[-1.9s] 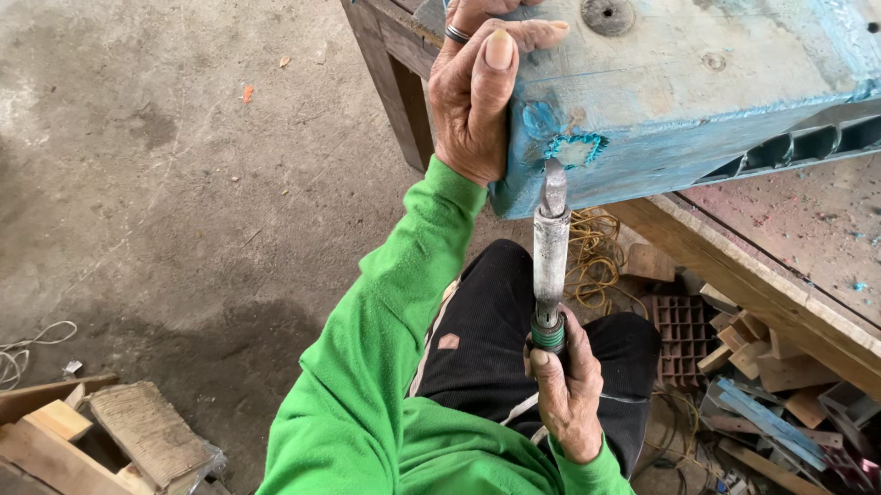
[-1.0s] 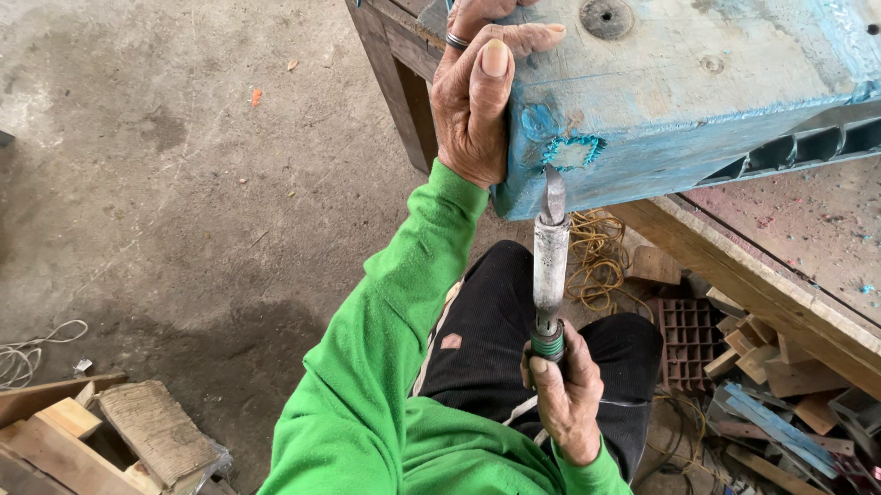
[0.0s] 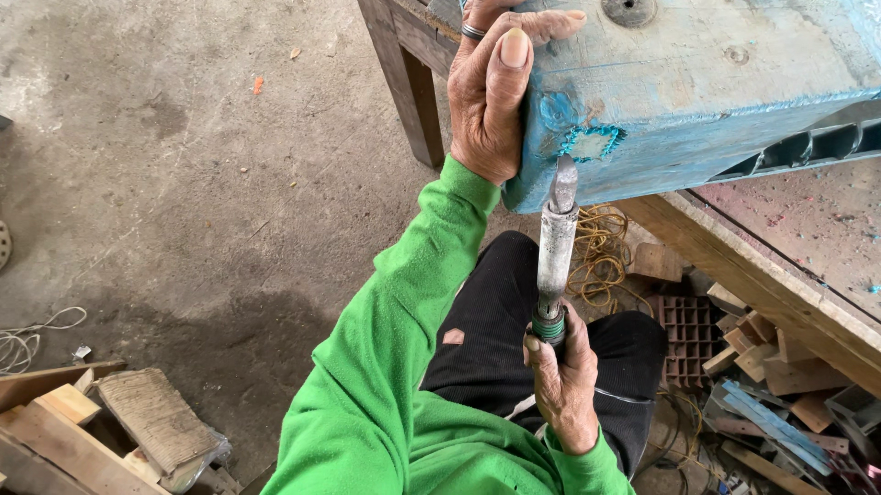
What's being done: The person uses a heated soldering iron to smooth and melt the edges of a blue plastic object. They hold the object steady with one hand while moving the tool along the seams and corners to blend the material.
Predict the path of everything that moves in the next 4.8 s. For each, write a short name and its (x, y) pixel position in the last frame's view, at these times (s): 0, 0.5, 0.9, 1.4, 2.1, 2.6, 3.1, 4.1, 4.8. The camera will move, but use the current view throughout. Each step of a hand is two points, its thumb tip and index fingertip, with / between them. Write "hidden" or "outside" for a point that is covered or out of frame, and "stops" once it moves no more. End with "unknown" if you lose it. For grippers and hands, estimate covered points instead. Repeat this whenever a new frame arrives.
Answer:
soldering iron with green handle: (552, 281) (552, 279) (553, 283) (566, 305) (557, 296) (553, 291) (548, 287) (569, 329) (553, 329)
left hand: (511, 46)/(565, 38) (511, 46)/(564, 38) (511, 47)/(564, 39) (515, 54)/(565, 38) (511, 56)/(565, 38) (514, 53)/(565, 43) (507, 53)/(559, 43) stops
right hand: (533, 336)/(552, 301) (532, 334)/(553, 299) (535, 344)/(558, 304) (546, 360)/(568, 326) (542, 351)/(563, 318) (539, 349)/(557, 310) (533, 344)/(553, 306) (545, 382)/(559, 337) (535, 401)/(539, 353)

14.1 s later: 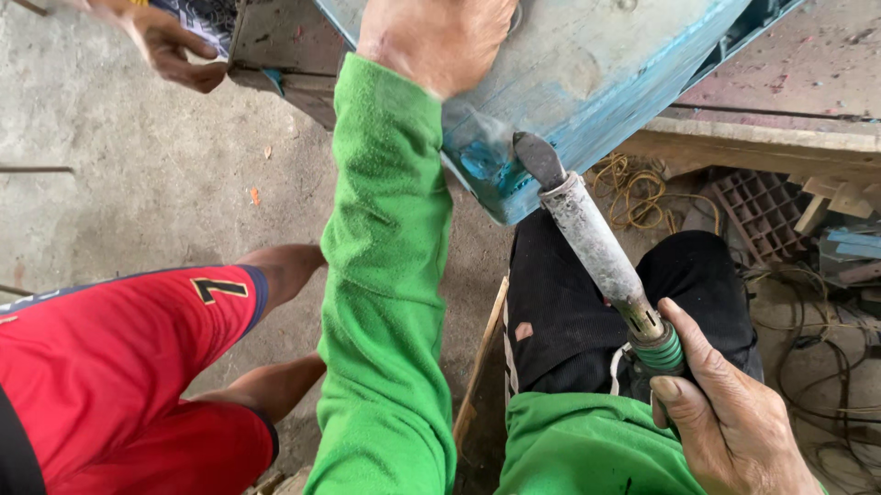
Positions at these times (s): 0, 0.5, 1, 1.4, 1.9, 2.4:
soldering iron with green handle: (624, 292) (628, 281) (594, 274) (585, 268) (591, 259) (574, 273)
right hand: (663, 382)/(671, 311) (661, 366)/(668, 300) (631, 355)/(634, 291) (616, 348)/(627, 283) (619, 345)/(631, 280) (604, 348)/(611, 286)

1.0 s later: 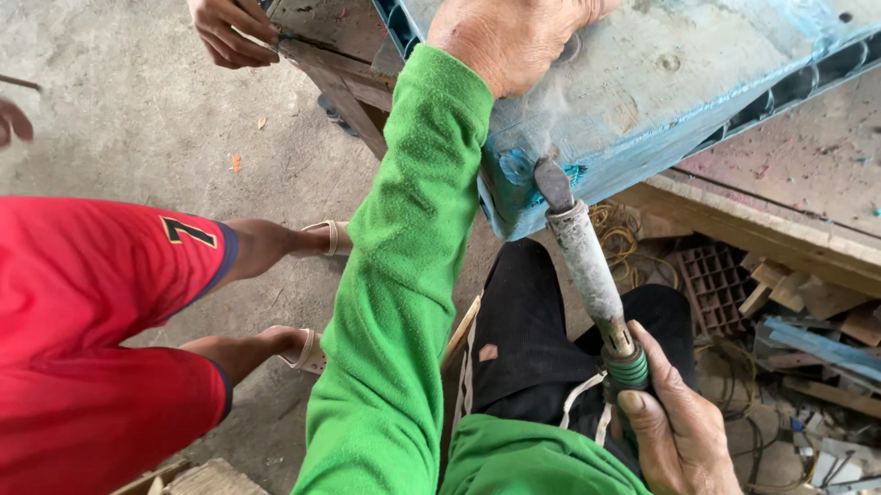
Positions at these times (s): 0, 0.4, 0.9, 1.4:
soldering iron with green handle: (604, 308) (596, 301) (604, 293) (583, 304)
left hand: (590, 11)/outside (574, 4)/outside outside outside
right hand: (628, 389)/(638, 331) (612, 381)/(632, 322) (618, 378)/(638, 320) (601, 379)/(616, 323)

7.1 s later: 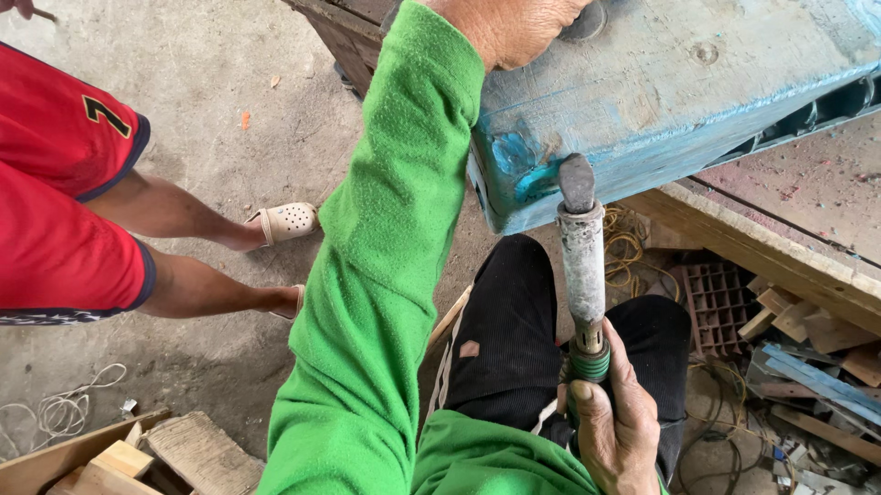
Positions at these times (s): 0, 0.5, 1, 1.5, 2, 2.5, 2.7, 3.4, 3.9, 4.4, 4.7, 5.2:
soldering iron with green handle: (586, 308) (596, 303) (600, 301) (584, 315) (576, 319) (571, 320) (578, 320) (605, 333) (610, 339) (588, 331) (588, 332) (608, 331)
right hand: (580, 379)/(602, 321) (586, 378)/(612, 320) (594, 372)/(613, 318) (589, 389)/(606, 335) (578, 384)/(600, 332) (571, 380)/(599, 330) (576, 388)/(597, 334) (611, 413)/(644, 353) (618, 430)/(655, 367) (588, 398)/(616, 345) (592, 403)/(620, 346) (609, 401)/(648, 350)

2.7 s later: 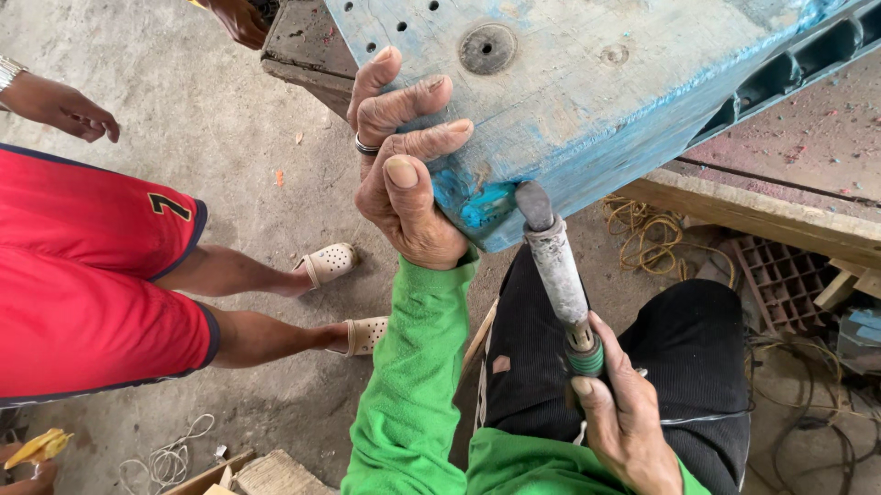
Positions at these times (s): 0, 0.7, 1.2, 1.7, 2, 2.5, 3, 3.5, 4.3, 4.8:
soldering iron with green handle: (571, 311) (596, 320) (604, 325) (583, 321) (583, 322) (600, 317) (569, 331) (572, 328) (578, 331) (582, 329)
right hand: (579, 379)/(593, 322) (614, 400)/(638, 334) (626, 416)/(653, 346) (594, 388)/(614, 329) (598, 392)/(617, 331) (613, 388)/(641, 331) (586, 395)/(607, 339) (582, 390)/(604, 332) (588, 403)/(615, 342) (594, 402)/(613, 342)

